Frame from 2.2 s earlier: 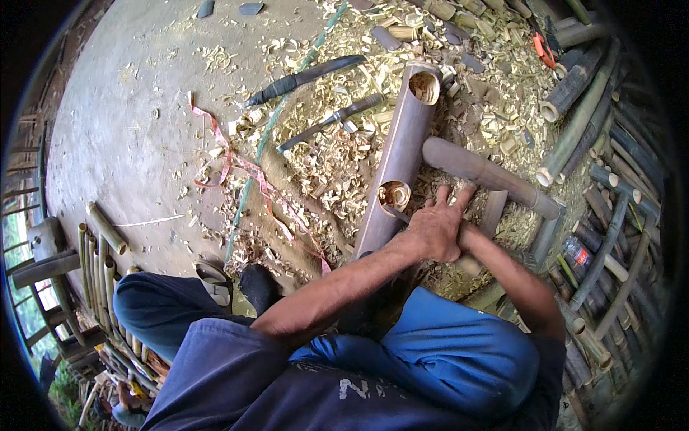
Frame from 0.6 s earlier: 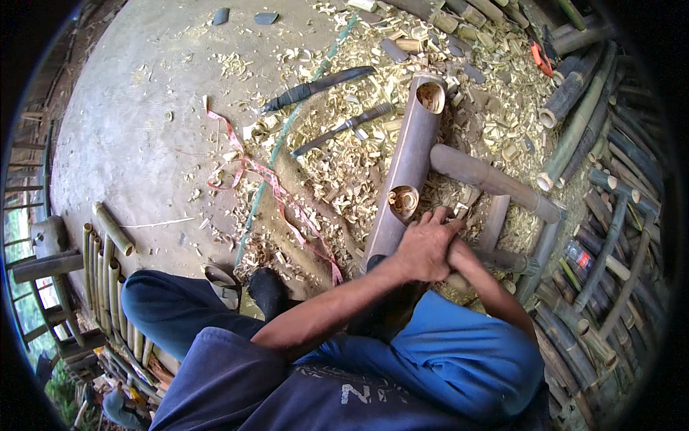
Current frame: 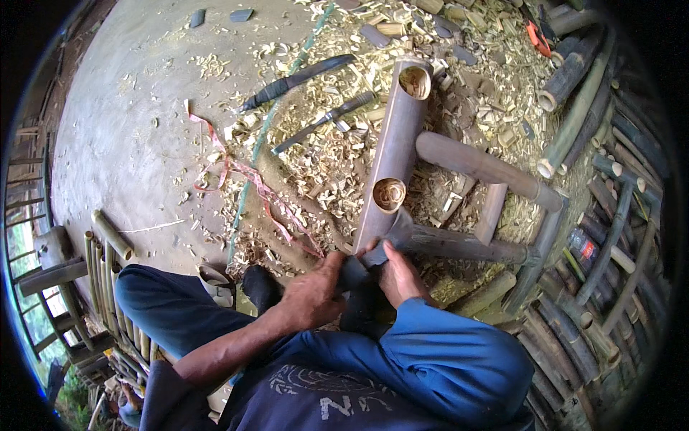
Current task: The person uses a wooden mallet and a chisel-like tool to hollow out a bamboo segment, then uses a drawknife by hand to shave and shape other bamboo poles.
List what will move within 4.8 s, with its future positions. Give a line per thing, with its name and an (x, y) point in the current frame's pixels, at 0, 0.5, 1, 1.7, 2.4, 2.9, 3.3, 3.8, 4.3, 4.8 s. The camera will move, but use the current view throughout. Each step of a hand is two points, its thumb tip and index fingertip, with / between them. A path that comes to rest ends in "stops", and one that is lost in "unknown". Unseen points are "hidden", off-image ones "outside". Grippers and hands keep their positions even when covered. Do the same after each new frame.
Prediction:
curved carving knife with black-wrapped handle: (361, 264) (346, 229) (396, 260) (362, 201) (343, 184) (338, 198) (382, 203) (433, 218) (435, 174) (436, 177)
left hand: (343, 299)/(339, 259) (320, 242)/(317, 231) (404, 286)/(376, 272) (339, 215)/(327, 203) (320, 185)/(322, 175) (321, 208)/(319, 193) (380, 210)/(373, 205) (444, 241)/(483, 220) (437, 189)/(434, 128) (436, 190)/(444, 128)
right hand: (389, 239)/(369, 244) (378, 214)/(359, 217) (397, 220)/(392, 231) (383, 191)/(374, 190) (370, 184)/(361, 179) (368, 185)/(357, 185) (391, 192)/(379, 189) (427, 227)/(436, 208) (428, 173)/(433, 171) (433, 172)/(435, 165)

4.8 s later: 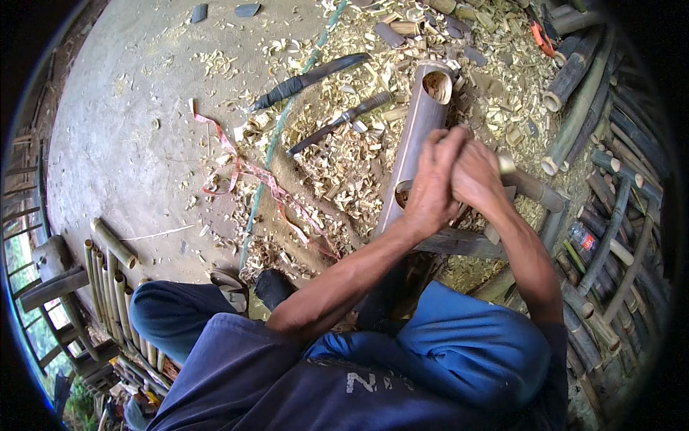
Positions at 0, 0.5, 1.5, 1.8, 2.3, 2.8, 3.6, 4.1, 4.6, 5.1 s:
curved carving knife with black-wrapped handle: (452, 178) (447, 226) (405, 260) (383, 254) (384, 252) (400, 261) (395, 231) (443, 215) (440, 201) (456, 187)
left hand: (453, 192)/(464, 132) (463, 240)/(482, 182) (417, 260)/(437, 203) (356, 281)/(351, 252) (370, 278)/(356, 260) (404, 292)/(379, 270) (386, 261)/(376, 255) (457, 237)/(494, 210) (447, 221)/(472, 187) (462, 199)/(485, 154)
right hand: (447, 172)/(449, 165) (457, 226)/(452, 215) (411, 228)/(399, 219) (402, 231)/(386, 236) (401, 226)/(387, 232) (407, 232)/(399, 240) (404, 219)/(385, 217) (456, 216)/(460, 205) (444, 189)/(444, 187) (448, 181)/(450, 169)

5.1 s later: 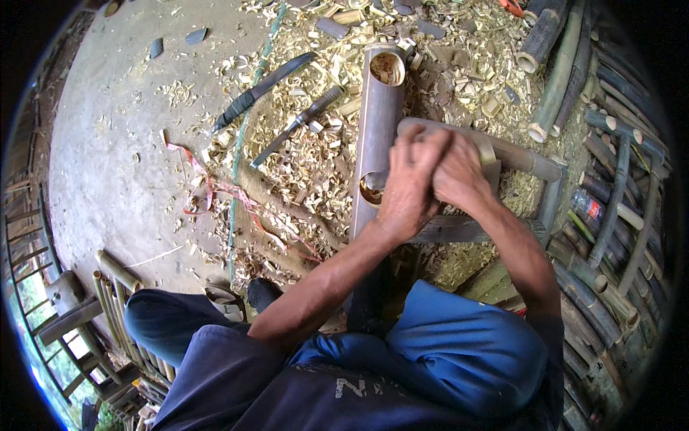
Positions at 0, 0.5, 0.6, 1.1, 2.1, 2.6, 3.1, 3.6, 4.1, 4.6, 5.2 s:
curved carving knife with black-wrapped handle: (425, 172) (428, 203) (428, 198) (410, 159) (428, 209) (422, 208) (392, 247) (326, 183) (370, 259) (327, 213) (332, 189)
left hand: (433, 184)/(445, 131) (445, 224)/(470, 194) (446, 212)/(472, 180) (413, 168)/(403, 113) (442, 216)/(440, 149) (444, 215)/(436, 156) (384, 276)/(376, 214) (297, 193)/(299, 180) (368, 280)/(353, 269) (312, 251)/(304, 236) (311, 195)/(305, 184)
right hand: (419, 167)/(419, 154) (446, 186)/(441, 182) (442, 179)/(444, 170) (411, 161)/(411, 155) (433, 207)/(430, 188) (433, 211)/(424, 188) (388, 224)/(369, 225) (355, 188)/(336, 189) (371, 221)/(366, 231) (355, 202)/(336, 214) (362, 184)/(344, 185)

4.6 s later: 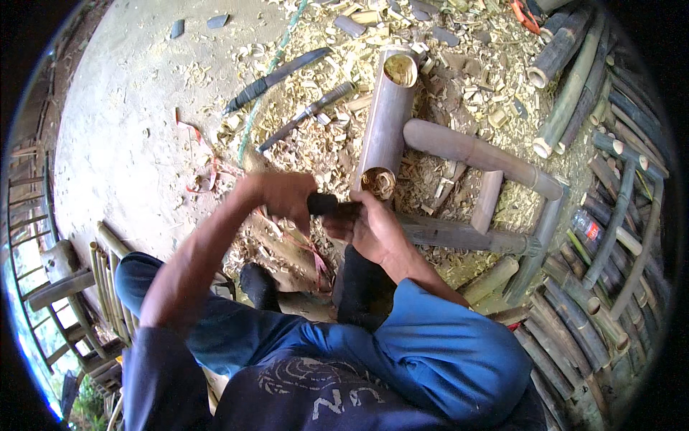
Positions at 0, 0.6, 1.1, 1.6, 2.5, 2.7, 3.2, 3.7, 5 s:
curved carving knife with black-wrapped handle: (323, 205) (339, 180) (387, 253) (427, 179) (410, 174) (416, 210) (389, 245) (487, 98) (507, 124)
metal chisel: (307, 113) (307, 113) (307, 113) (307, 113) (307, 113) (307, 113) (307, 113) (307, 113) (328, 113)
wooden club mallet: (484, 286) (484, 286) (484, 286) (484, 286) (484, 286) (484, 286) (484, 286) hidden (480, 304)
left hand: (305, 240)/(299, 225) (309, 185)/(304, 174) (376, 279)/(383, 259) (428, 190)/(453, 143) (425, 192)/(428, 131) (433, 224)/(448, 168) (390, 240)/(432, 207) (309, 194)/(304, 173) (347, 62)/(356, 71)
right hand: (351, 195)/(332, 206) (360, 179)/(343, 178) (382, 223)/(372, 226) (422, 176)/(420, 162) (425, 182)/(424, 175) (422, 215)/(419, 195) (388, 216)/(388, 211) (474, 99)/(483, 86) (459, 293)/(467, 285)

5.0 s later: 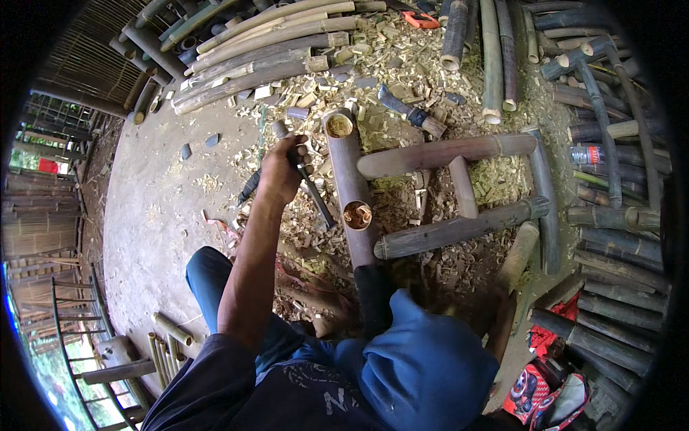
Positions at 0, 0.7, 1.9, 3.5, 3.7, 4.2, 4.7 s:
metal chisel: (301, 172) (404, 233) (400, 176) (340, 195) (304, 202) (318, 208) (340, 221)
wooden club mallet: (508, 286) (492, 253) (480, 209) (427, 205) (410, 196) (349, 188) (267, 247)
left hand: (301, 135)/(312, 137) (428, 246)/(423, 234) (429, 175)/(426, 174) (352, 188)/(354, 177) (301, 176)/(304, 175) (300, 185)/(309, 191) (319, 194)/(323, 181)
right hand: (496, 291)/(504, 282) (465, 290)/(494, 263) (466, 252)/(489, 219) (437, 269)/(445, 202) (422, 277)/(421, 192) (366, 251)/(369, 148) (365, 230)/(276, 195)

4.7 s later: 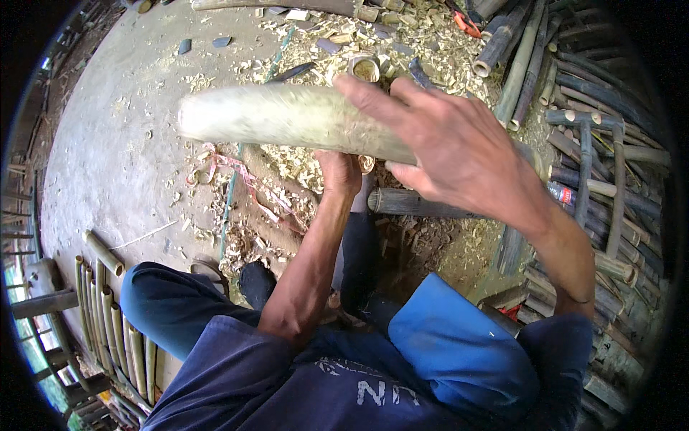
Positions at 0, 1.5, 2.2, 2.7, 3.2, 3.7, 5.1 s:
metal chisel: (344, 156) (343, 150) (346, 154) (355, 151) (367, 140) (334, 126) (363, 146)
wooden club mallet: (350, 124) (387, 93) (368, 129) (387, 132) (403, 121) (418, 91) (370, 101)
left hand: (338, 120)/(338, 112) (360, 139)/(368, 144) (365, 141)/(366, 129) (379, 140)/(378, 131) (392, 140)/(390, 127) (331, 96)/(333, 108) (394, 132)/(392, 122)
right hand: (412, 160)/(354, 82) (428, 160)/(415, 67) (417, 162)/(375, 88) (430, 172)/(395, 97) (435, 177)/(416, 95) (450, 163)/(446, 70) (426, 176)/(402, 95)

